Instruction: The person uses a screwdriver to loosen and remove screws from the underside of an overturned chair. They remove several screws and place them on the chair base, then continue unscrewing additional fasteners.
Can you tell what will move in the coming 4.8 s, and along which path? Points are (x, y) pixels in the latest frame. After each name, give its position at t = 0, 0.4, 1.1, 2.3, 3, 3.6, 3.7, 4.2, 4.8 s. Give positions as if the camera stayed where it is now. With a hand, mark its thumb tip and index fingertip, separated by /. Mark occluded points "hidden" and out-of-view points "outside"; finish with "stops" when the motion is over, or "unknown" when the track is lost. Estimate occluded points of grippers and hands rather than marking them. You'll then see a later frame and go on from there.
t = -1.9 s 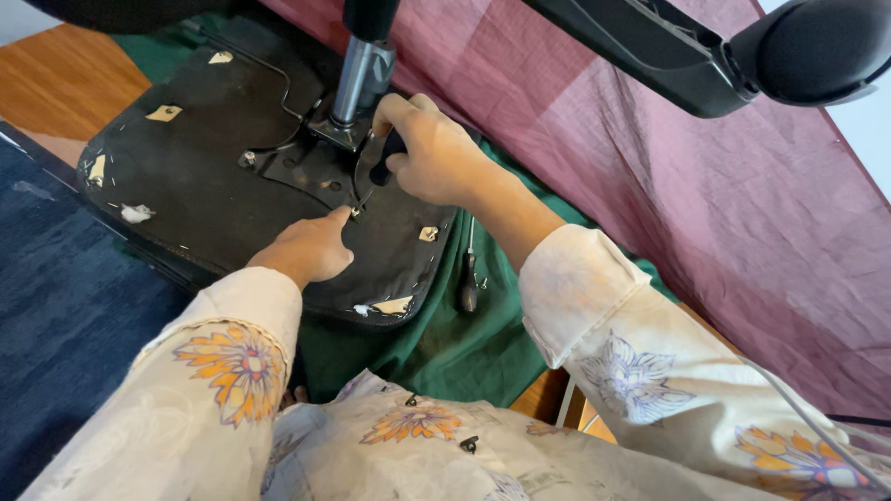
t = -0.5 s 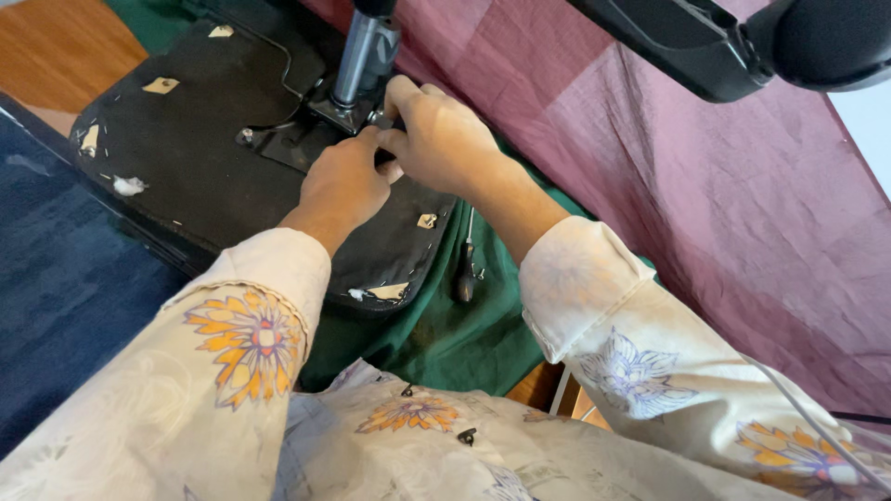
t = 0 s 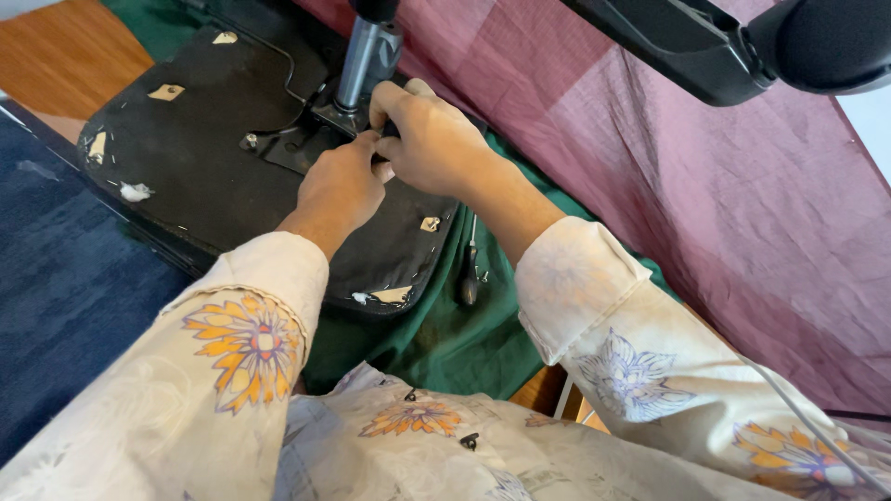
left hand: (390, 168)/(378, 138) (387, 169)/(375, 146) (388, 206)/(369, 168) (336, 247)/(339, 200) (337, 230)/(330, 196) (403, 174)/(385, 152) (406, 172)/(394, 147) (387, 182)/(372, 165) (388, 160)/(378, 136)
right hand: (385, 148)/(382, 122) (396, 161)/(372, 118) (391, 142)/(400, 112) (398, 143)/(407, 108) (397, 146)/(379, 106) (393, 147)/(401, 121) (393, 147)/(403, 123) (392, 146)/(400, 123) (398, 154)/(384, 121)

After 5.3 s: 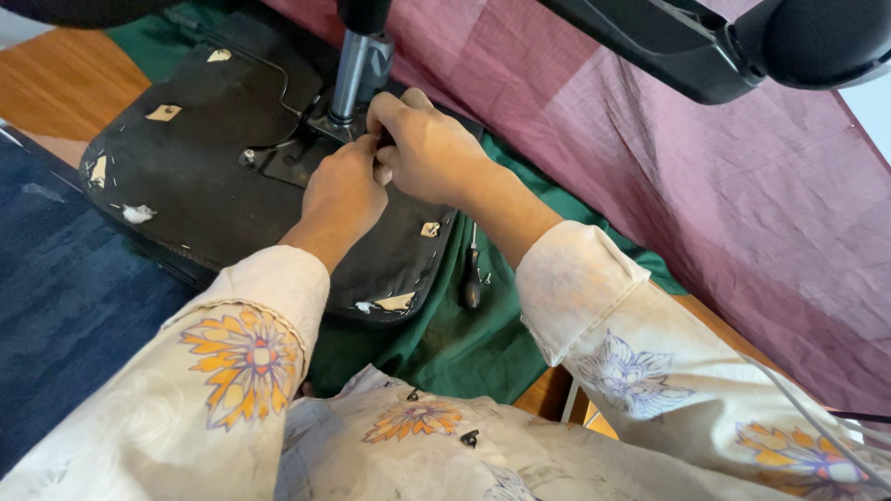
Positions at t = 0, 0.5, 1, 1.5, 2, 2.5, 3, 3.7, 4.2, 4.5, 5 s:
screwdriver with dark blue handle: (379, 154) (381, 155) (377, 162) (375, 165) (373, 164) (375, 164) (372, 166) stops
left hand: (385, 164)/(376, 151) (390, 171)/(377, 142) (381, 165)/(378, 137) (381, 167)/(375, 142) (381, 174)/(373, 150) (384, 178)/(370, 143) (380, 175)/(370, 148) (356, 216)/(345, 192) (340, 221)/(346, 196) stops

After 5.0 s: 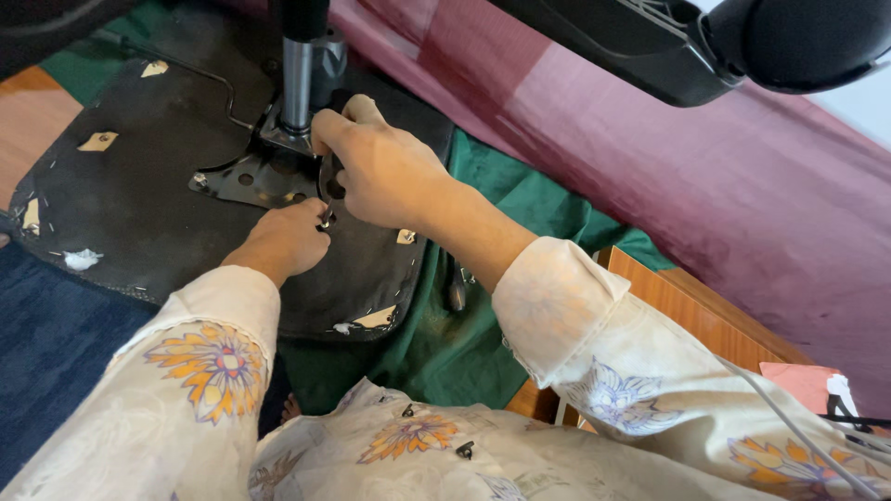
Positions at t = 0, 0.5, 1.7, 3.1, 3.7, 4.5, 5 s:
right hand: (349, 181)/(328, 150) (356, 174)/(343, 137) (337, 185)/(334, 155) (351, 189)/(341, 151) (334, 176)/(338, 144) (357, 184)/(342, 146) (345, 180)/(342, 150)

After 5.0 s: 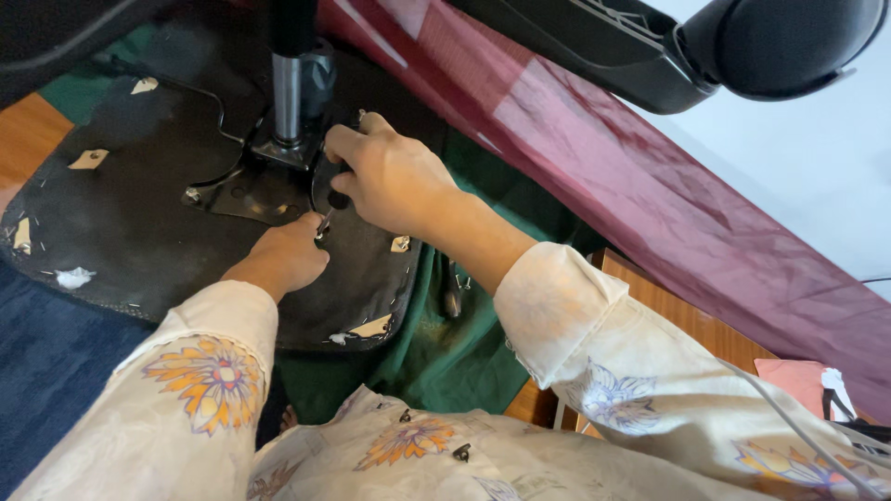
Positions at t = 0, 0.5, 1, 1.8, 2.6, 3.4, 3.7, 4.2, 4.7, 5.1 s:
screwdriver with dark blue handle: (338, 198) (337, 199) (341, 201) (344, 199) (342, 196) (349, 197) (353, 189) (351, 201) (349, 196) (358, 194)
left hand: (322, 256)/(316, 219) (319, 256)/(320, 220) (320, 253)/(321, 219) (323, 253)/(321, 216) (332, 258)/(322, 214) (338, 275)/(328, 217) (334, 281)/(325, 221) (329, 276)/(323, 219) (321, 283)/(321, 231) (322, 288)/(328, 241)
right hand: (342, 186)/(339, 157) (339, 185)/(338, 158) (333, 184)/(343, 155) (353, 192)/(342, 157) (352, 184)/(334, 151) (352, 185)/(351, 157) (368, 182)/(347, 141) (351, 190)/(355, 159) (364, 190)/(346, 157) (372, 186)/(375, 149)

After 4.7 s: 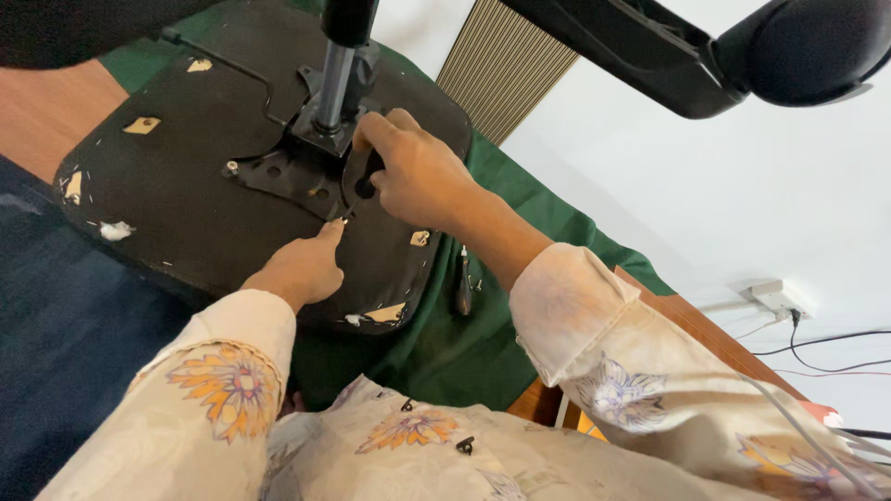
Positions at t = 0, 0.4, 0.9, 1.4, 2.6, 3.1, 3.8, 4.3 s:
screwdriver with dark blue handle: (366, 185) (374, 184) (370, 180) (380, 168) (368, 175) stops
left hand: (327, 272)/(332, 220) (328, 276)/(337, 231) (384, 201)/(359, 167) (394, 179)/(375, 158) (384, 180)/(378, 166) (385, 178)/(373, 155) stops
right hand: (381, 180)/(366, 146) (389, 177)/(395, 141) (368, 165)/(388, 128) (394, 177)/(385, 139) (364, 157)/(377, 141) (368, 159)/(377, 136) (365, 157)/(387, 138) (367, 161)/(375, 140)

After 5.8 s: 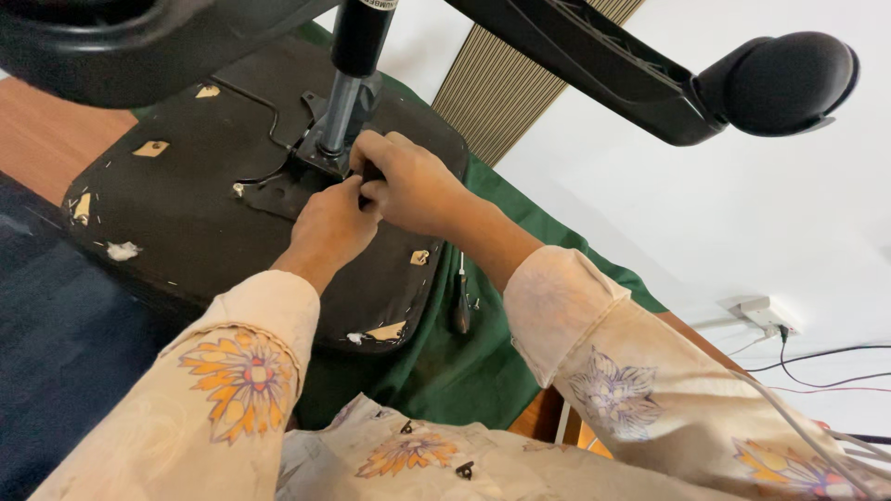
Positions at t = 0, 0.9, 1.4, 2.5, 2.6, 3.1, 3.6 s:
left hand: (375, 202)/(365, 194) (380, 203)/(368, 192) (378, 203)/(371, 188) (375, 206)/(370, 188) (374, 208)/(371, 187) (350, 235)/(347, 212) (326, 270)/(332, 238)
right hand: (365, 191)/(360, 165) (360, 186)/(370, 165) (359, 186)/(370, 163) (363, 189)/(368, 157) (358, 190)/(374, 162) (368, 187)/(378, 161) (372, 181)/(385, 157)

